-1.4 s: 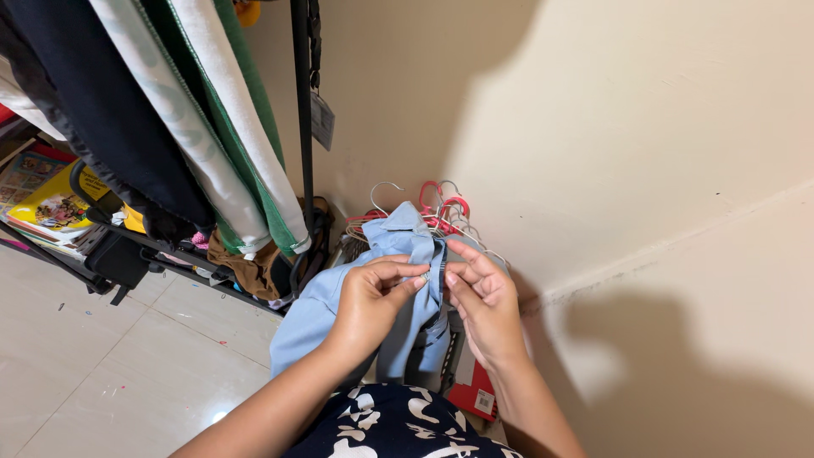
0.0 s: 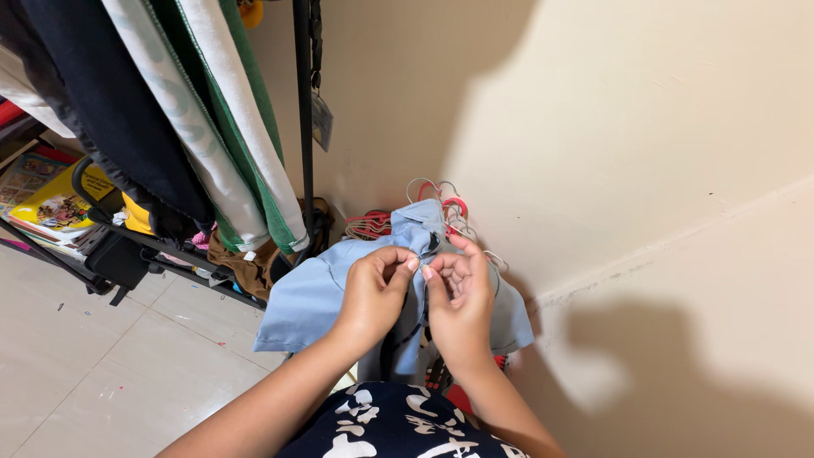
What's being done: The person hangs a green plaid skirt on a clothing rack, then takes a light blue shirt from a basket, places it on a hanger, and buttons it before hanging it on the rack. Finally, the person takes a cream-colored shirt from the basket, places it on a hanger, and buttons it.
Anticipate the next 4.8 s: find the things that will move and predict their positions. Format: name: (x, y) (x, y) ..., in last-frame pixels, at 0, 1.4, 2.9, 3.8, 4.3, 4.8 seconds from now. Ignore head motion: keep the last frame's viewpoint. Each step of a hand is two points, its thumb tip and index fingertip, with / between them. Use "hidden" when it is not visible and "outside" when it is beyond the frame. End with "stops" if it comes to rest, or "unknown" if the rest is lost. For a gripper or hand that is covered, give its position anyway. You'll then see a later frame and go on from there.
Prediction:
light blue shirt with plaid trim: (397, 295) (392, 311) (397, 318) stops
left hand: (415, 263)/(417, 266) (396, 306)/(402, 259) (411, 301)/(414, 270) (417, 297)/(419, 266) (418, 296)/(415, 266) (422, 298)/(423, 265)
right hand: (425, 270)/(450, 236) (433, 291)/(446, 271) (425, 306)/(419, 268) (432, 295)/(444, 252) (435, 294)/(445, 260) (437, 298)/(452, 256)

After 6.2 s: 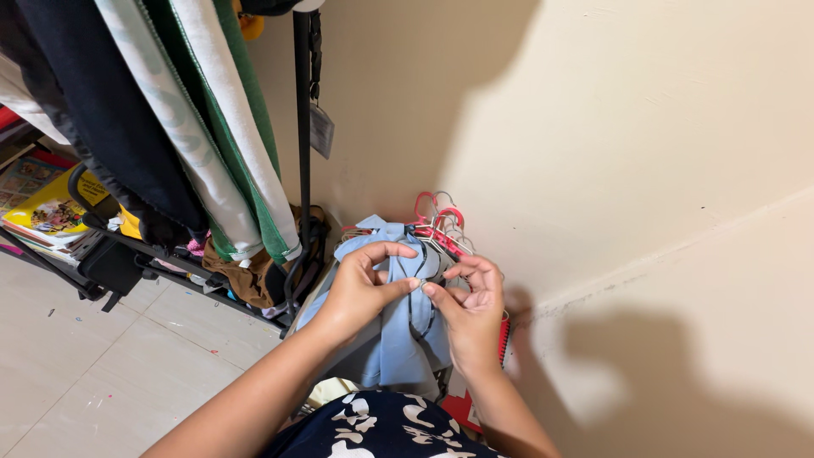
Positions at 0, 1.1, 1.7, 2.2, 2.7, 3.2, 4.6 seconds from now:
light blue shirt with plaid trim: (397, 316) (408, 329) (405, 333) (400, 330) (401, 331) (402, 328) (388, 331)
left hand: (416, 286)/(415, 258) (414, 316)/(401, 262) (414, 312)/(398, 294) (402, 311)/(406, 256) (386, 294)/(393, 300) (414, 309)/(415, 281) (408, 297)/(415, 266)
right hand: (431, 287)/(460, 258) (439, 302)/(436, 259) (459, 284)/(463, 281) (442, 303)/(450, 291) (449, 311)/(441, 266) (435, 305)/(437, 244) (422, 294)/(469, 225)

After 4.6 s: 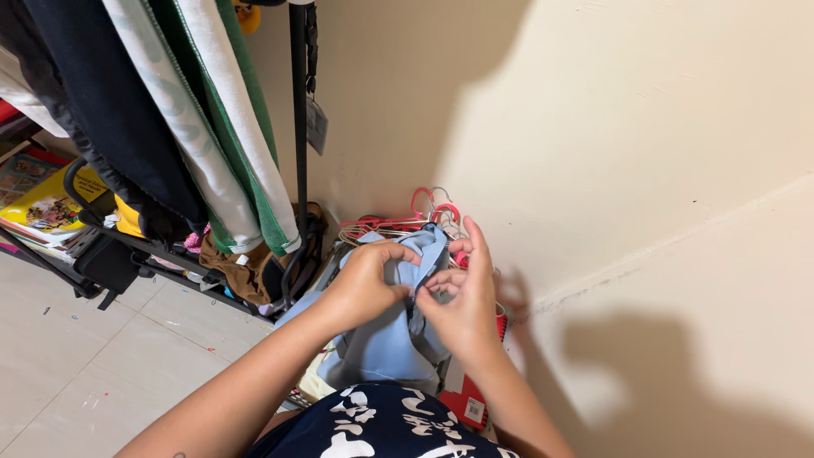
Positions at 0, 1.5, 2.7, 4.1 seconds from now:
light blue shirt with plaid trim: (388, 326) (394, 304) (410, 300) (385, 334)
left hand: (408, 292)/(415, 262) (388, 279)/(422, 230) (435, 300)/(409, 271) (369, 330)/(394, 305)
right hand: (421, 290)/(470, 221) (409, 281)/(406, 265) (467, 232)/(449, 221) (454, 294)/(437, 274)

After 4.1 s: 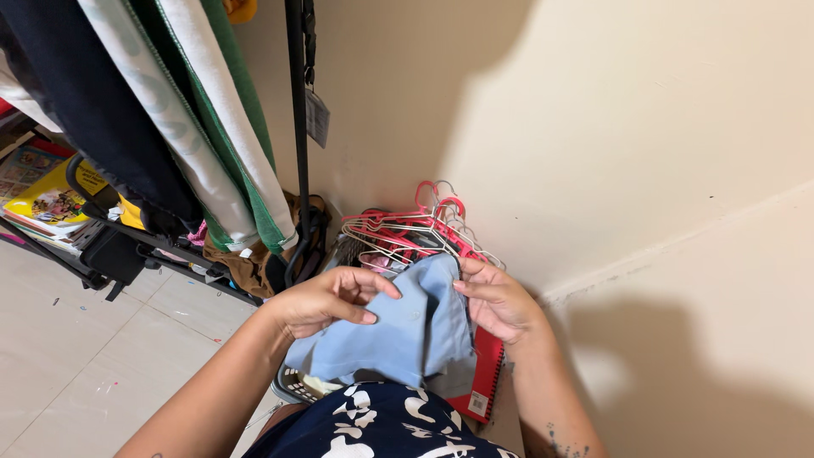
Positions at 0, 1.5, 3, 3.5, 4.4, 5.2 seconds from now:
left hand: (372, 325)/(396, 298) (406, 275)/(406, 263) (408, 269)/(411, 263) (403, 273)/(403, 268) (405, 272)/(406, 268) (389, 273)/(407, 270)
right hand: (457, 285)/(439, 265) (416, 274)/(412, 261) (422, 269)/(430, 249) (417, 275)/(433, 233) (414, 276)/(438, 244) (415, 332)/(428, 295)

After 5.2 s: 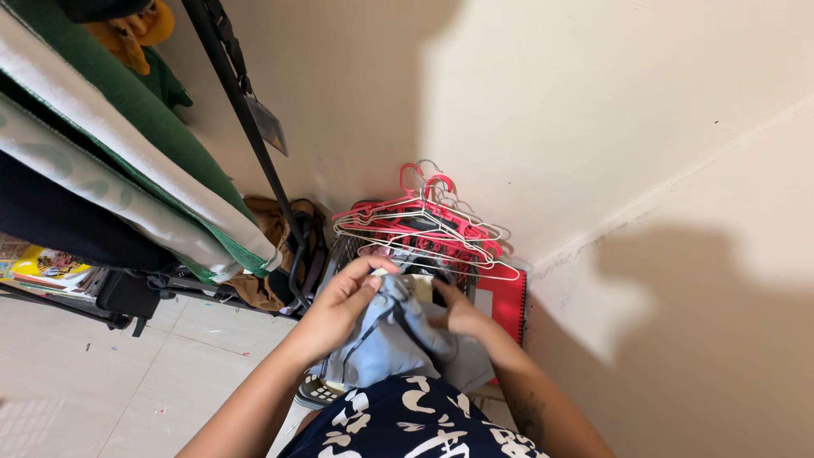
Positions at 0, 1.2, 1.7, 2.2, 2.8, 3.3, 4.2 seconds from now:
light blue shirt with plaid trim: (394, 337) (387, 253) outside hidden hidden hidden hidden
white wire hanger: hidden (392, 197) (352, 186) hidden hidden hidden hidden
left hand: (379, 283)/(397, 275) (330, 221)/(302, 160) (154, 235)/(120, 209) unknown
right hand: (431, 322)/(437, 280) (461, 216)/(462, 217) (672, 195)/(711, 185) unknown

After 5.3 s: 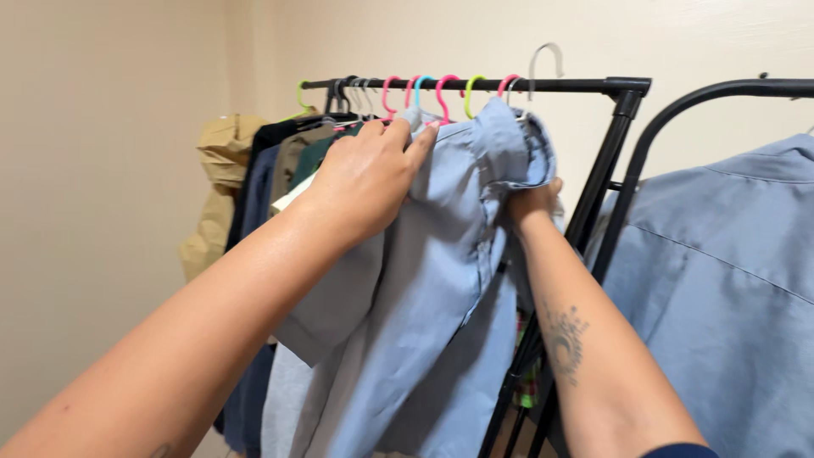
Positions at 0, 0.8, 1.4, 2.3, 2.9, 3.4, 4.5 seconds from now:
light blue shirt with plaid trim: (426, 286) (417, 292) (398, 322) (398, 322) (398, 322) (398, 322) hidden
white wire hanger: (525, 114) (485, 132) (485, 132) hidden hidden hidden hidden
left hand: (387, 182)/(426, 125) (369, 195)/(399, 155) (398, 350)/(416, 278) outside unknown
right hand: (525, 169)/(546, 169) (470, 208)/(488, 197) (399, 383)/(404, 305) unknown

